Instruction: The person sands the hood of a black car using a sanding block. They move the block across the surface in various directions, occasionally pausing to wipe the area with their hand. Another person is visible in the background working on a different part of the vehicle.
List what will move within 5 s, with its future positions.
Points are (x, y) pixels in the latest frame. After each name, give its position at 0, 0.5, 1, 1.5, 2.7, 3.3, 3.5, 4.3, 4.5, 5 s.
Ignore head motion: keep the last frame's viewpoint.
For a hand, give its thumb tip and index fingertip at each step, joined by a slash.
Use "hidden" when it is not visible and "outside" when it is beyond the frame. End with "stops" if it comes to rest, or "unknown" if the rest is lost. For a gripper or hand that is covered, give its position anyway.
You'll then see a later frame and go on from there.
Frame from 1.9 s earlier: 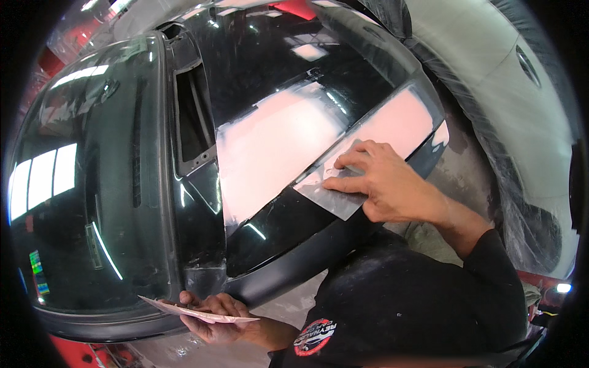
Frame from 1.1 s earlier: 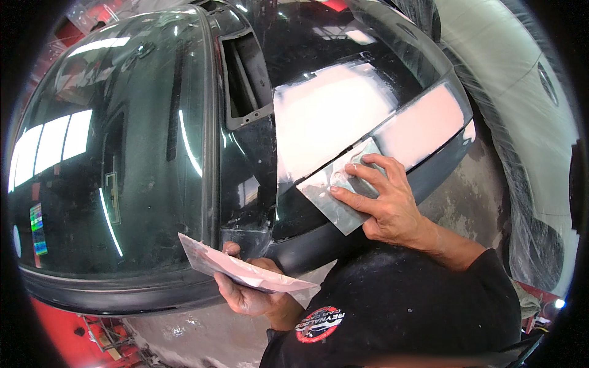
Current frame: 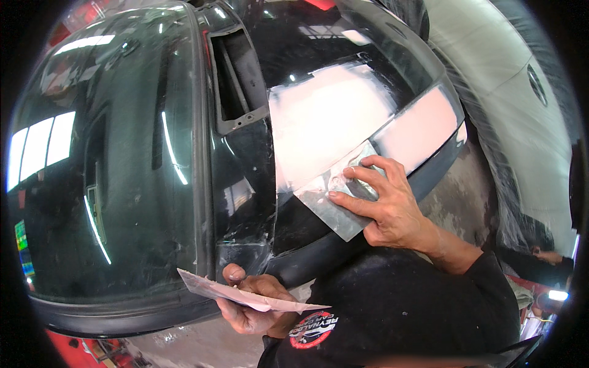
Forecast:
metal filler spreader: (342, 190) (350, 190) (479, 185) (458, 206) (495, 118) (483, 78) (486, 87) (432, 16) (418, 7) outside
metal mixing plate with pink filler: (248, 295) (238, 283) (243, 266) (442, 211) (486, 134) (460, 85) (461, 74) (423, 5) outside outside
left hand: (208, 297)/(211, 262) (199, 289)/(201, 250) (214, 290)/(207, 248) (437, 202)/(434, 184) (482, 122)/(479, 119) (456, 81)/(451, 79) (459, 71)/(454, 69) (423, 4)/(416, 3) outside outside
right hand: (370, 219)/(336, 198) (382, 208)/(343, 193) (490, 184)/(489, 151) (457, 182)/(458, 157) (496, 99)/(491, 106) (486, 84)/(483, 78) (489, 97)/(493, 92) (437, 24)/(430, 15) (424, 11)/(419, 6) outside

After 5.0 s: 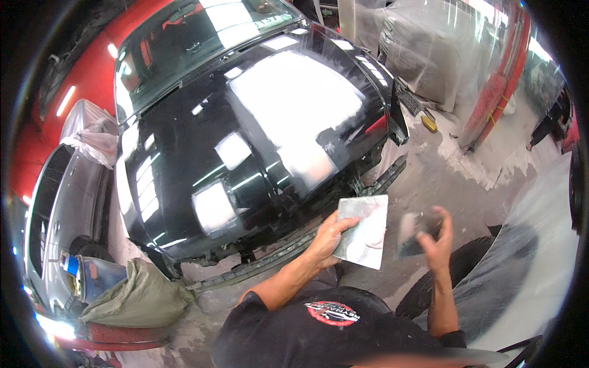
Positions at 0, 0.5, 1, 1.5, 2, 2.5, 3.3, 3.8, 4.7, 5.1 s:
metal filler spreader: (419, 234) (405, 170) (333, 86) (320, 105) (338, 95) (355, 110) (384, 109) (377, 102) (369, 104) (330, 132)
metal mixing plate with pink filler: (362, 231) (350, 133) (311, 99) (236, 113) (297, 113) (331, 55) (389, 79) (387, 72) (375, 72) (309, 99)
left hand: (357, 220)/(363, 209) (337, 125)/(340, 117) (297, 96)/(300, 98) (250, 113)/(230, 111) (276, 111)/(285, 107) (320, 59)/(313, 53) (324, 63)/(314, 53) (281, 133)/(274, 113) (295, 112)/(288, 95) (301, 99)/(284, 93)
right hand: (418, 240)/(426, 213) (401, 165)/(405, 152) (339, 99)/(326, 86) (335, 114)/(313, 97) (346, 110)/(332, 99) (350, 101)/(341, 93) (389, 92)/(384, 93) (386, 84)/(381, 87) (374, 87)/(369, 88) (319, 118)/(313, 121)

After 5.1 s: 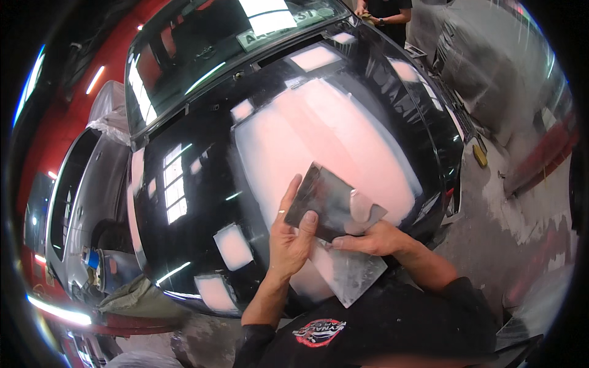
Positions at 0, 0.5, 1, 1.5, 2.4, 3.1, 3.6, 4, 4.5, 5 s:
metal filler spreader: (348, 269) (382, 193) (343, 235) (305, 92) (304, 102) (306, 98) (333, 138) (340, 126) (291, 110) (348, 185)
metal mixing plate with pink filler: (333, 206) (292, 211) (258, 211) (243, 231) (242, 238) (241, 240) (244, 241) (246, 244) (245, 243) (244, 251)
left hand: (316, 219)/(298, 187) (273, 213)/(278, 199) (240, 230)/(241, 213) (240, 245)/(230, 231) (244, 254)/(231, 242) (244, 257)/(229, 242) (247, 256)/(233, 243) (247, 261)/(235, 249) (246, 260)/(230, 248) (247, 263)/(227, 250)
right hand: (337, 248)/(332, 235) (390, 194)/(379, 166) (356, 244)/(329, 237) (324, 87)/(304, 87) (323, 101)/(298, 102) (324, 96)/(297, 95) (351, 137)/(322, 131) (349, 139)/(326, 122) (310, 106)/(288, 106) (364, 185)/(336, 176)

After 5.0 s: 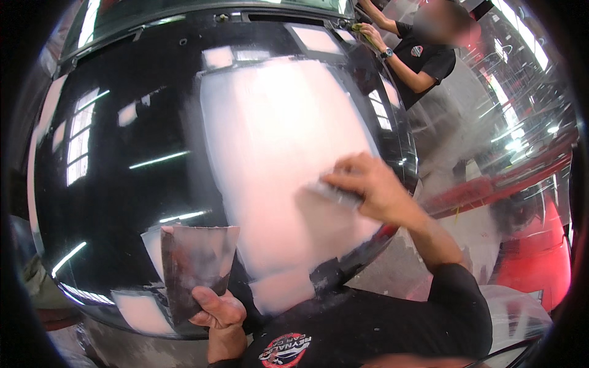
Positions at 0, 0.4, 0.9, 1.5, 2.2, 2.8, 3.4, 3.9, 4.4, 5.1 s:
metal filler spreader: (333, 193) (278, 70) (326, 158) (297, 65) (353, 189) (274, 75) (353, 187) (258, 71) (299, 184) (257, 72)
metal mixing plate with pink filler: (197, 270) (199, 262) (193, 264) (192, 260) (179, 260) (190, 257) (185, 257) (198, 252) stops
left hand: (203, 286)/(172, 268) (199, 283)/(182, 272) (199, 275)/(178, 270) (192, 274)/(175, 271) (187, 272)/(158, 271) (189, 279)/(164, 260) (193, 272)/(166, 267) (203, 279)/(179, 261) (193, 275)/(177, 258) (194, 274)/(171, 255)
right hand: (349, 197)/(325, 180) (304, 74)/(274, 61) (346, 165)/(317, 147) (327, 73)/(298, 63) (360, 203)/(350, 175) (301, 82)/(272, 70) (376, 190)/(346, 173) (289, 78)/(263, 66) (315, 188)/(299, 165) (280, 75)/(249, 65)

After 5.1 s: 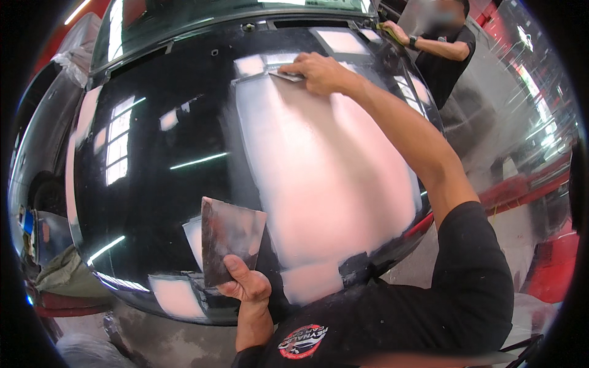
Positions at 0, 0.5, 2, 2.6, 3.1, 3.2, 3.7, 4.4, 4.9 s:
metal filler spreader: (288, 77) (338, 186) (404, 223) (398, 215) (418, 191) (370, 243) (413, 198) (401, 236) (418, 225)
metal mixing plate with pink filler: (231, 239) (219, 244) (310, 238) (363, 247) (298, 238) (300, 238) (305, 243) (206, 297) (278, 293)
left hand: (229, 260)/(209, 242) (225, 252)/(196, 248) (306, 223)/(312, 205) (359, 233)/(358, 216) (283, 243)/(276, 221) (293, 242)/(282, 222) (276, 255)/(275, 227) (260, 279)/(208, 301) (260, 283)/(288, 256)
right hand: (310, 79)/(280, 71) (353, 187)/(330, 172) (405, 215)/(397, 171) (397, 189)/(393, 168) (417, 212)/(416, 195) (388, 260)/(386, 256) (407, 219)/(404, 210) (388, 281)/(398, 284) (405, 247)/(403, 239)

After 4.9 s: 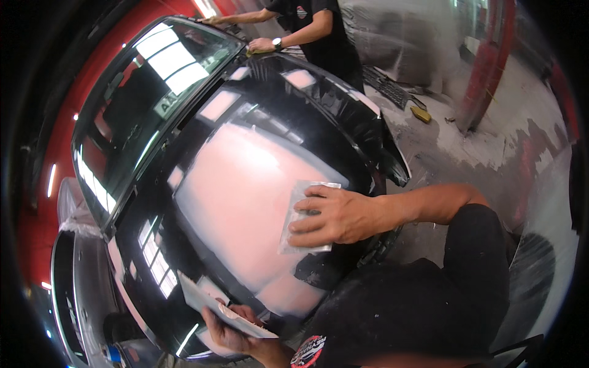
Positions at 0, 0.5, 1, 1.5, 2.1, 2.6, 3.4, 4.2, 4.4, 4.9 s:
metal filler spreader: (309, 217) (341, 263) (406, 262) (468, 212) (436, 172) (240, 151) (227, 164) (267, 149) (278, 249) (291, 194)
metal mixing plate with pink filler: (221, 308) (296, 287) (348, 279) (395, 233) (324, 251) (231, 290) (243, 296) (236, 294) (252, 267) (262, 248)
left hand: (206, 305)/(216, 286) (278, 284)/(279, 270) (334, 280)/(339, 270) (391, 231)/(391, 226) (314, 262)/(303, 257) (225, 305)/(214, 296) (236, 308)/(225, 301) (228, 303)/(220, 292) (241, 274)/(236, 263) (248, 259)/(247, 242)
right hand: (314, 240)/(288, 241) (323, 262)/(318, 232) (402, 252)/(407, 229) (471, 214)/(467, 202) (436, 173)/(427, 155) (257, 147)/(232, 151) (244, 152)/(224, 162) (288, 154)/(258, 159) (303, 245)/(268, 253) (318, 212)/(284, 208)

